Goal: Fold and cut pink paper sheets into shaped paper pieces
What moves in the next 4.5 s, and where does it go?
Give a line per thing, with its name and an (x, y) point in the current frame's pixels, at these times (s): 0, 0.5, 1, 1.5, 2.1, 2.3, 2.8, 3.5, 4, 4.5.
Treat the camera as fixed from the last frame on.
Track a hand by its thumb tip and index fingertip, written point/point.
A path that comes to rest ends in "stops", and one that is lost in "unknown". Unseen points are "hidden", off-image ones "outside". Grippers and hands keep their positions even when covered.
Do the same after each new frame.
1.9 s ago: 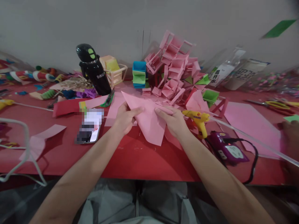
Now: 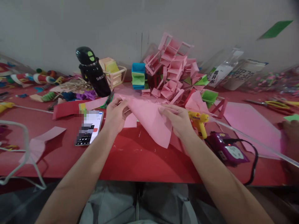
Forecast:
left hand: (131, 99)/(127, 101) (129, 98)/(126, 99) (126, 96)/(121, 101) (112, 88)/(122, 95) (126, 99)/(121, 96) (125, 99)/(120, 97) (126, 100)/(121, 97) (142, 108)/(139, 108) (135, 102)/(132, 107) (131, 99)/(128, 103)

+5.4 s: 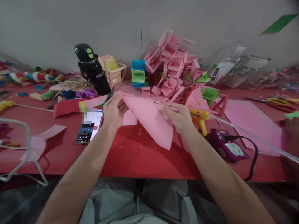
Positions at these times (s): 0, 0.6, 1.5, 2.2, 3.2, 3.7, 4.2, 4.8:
pointed pink paper piece: (151, 116) (153, 116) (153, 114) (154, 112) (156, 108) (157, 108) (157, 107) (159, 104)
left hand: (123, 92)/(122, 97) (137, 99)/(134, 105) (132, 95)/(135, 101) (144, 104)/(142, 108) (152, 113)/(148, 111) (155, 117)/(150, 116) (155, 117)/(151, 122) (152, 119)/(149, 118)
right hand: (158, 108)/(159, 106) (161, 106)/(160, 104) (161, 105)/(162, 103) (164, 102)/(164, 101) (168, 100)/(168, 98) (169, 99)/(170, 97) (170, 99)/(170, 97) (172, 99)/(173, 97)

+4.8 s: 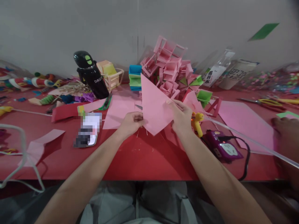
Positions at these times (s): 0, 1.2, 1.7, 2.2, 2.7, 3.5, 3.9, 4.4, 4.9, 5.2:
pointed pink paper piece: (155, 107) (146, 112) (141, 118) (137, 125) (138, 125) (134, 134) (136, 134) (133, 140) (132, 137) (131, 136)
left hand: (149, 122)/(145, 121) (131, 112)/(131, 113) (136, 112)/(131, 117) (135, 109)/(132, 114) (133, 109)/(133, 112) (133, 107)/(129, 113) (131, 105)/(129, 110) (129, 101)/(128, 107) (127, 100)/(126, 105) (125, 100)/(125, 106)
right hand: (167, 102)/(168, 100) (154, 111)/(154, 114) (150, 115)/(150, 117) (146, 120)/(146, 121) (147, 119)/(147, 120) (144, 124)/(146, 127) (145, 124)/(146, 128) (142, 129)/(144, 133) (141, 129)/(142, 132) (140, 127)/(141, 131)

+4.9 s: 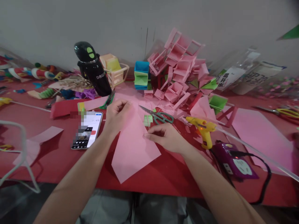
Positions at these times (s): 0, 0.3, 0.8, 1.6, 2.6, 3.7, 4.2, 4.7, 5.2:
pointed pink paper piece: (134, 144) (134, 143) (140, 121) (142, 135) (142, 147) (149, 130) (153, 118) (155, 117) (157, 115)
left hand: (131, 102)/(130, 108) (129, 102)/(128, 108) (134, 106)/(132, 114) (145, 116)/(143, 121) (149, 124)/(145, 128) (139, 119)/(137, 123) (139, 113)/(135, 117) (132, 112)/(133, 115) (87, 136)/(85, 126)
right hand: (145, 136)/(146, 139) (144, 133)/(144, 137) (150, 121)/(151, 125) (153, 118)/(153, 120) (159, 114)/(157, 123) unknown

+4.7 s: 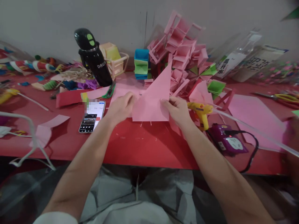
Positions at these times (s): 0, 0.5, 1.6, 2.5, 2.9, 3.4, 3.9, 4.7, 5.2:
pointed pink paper piece: (156, 102) (157, 100) (158, 100) (159, 101) (159, 100) (159, 99) (159, 99) (151, 111) (157, 108)
left hand: (134, 97)/(134, 101) (93, 121)/(90, 113) (95, 120)/(94, 113) (100, 121)/(103, 112) (98, 120)/(100, 113) (87, 122)/(92, 115) (86, 119)/(91, 114) (151, 95)/(149, 100) (153, 100)/(144, 108)

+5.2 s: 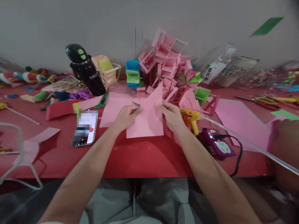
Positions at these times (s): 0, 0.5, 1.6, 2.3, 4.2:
left hand: (144, 109)/(136, 117) (129, 101)/(135, 99) (129, 106)/(130, 104) (141, 110)/(140, 112) (140, 104)/(138, 103)
right hand: (156, 104)/(158, 110) (169, 97)/(163, 97) (159, 109)/(158, 106) unknown

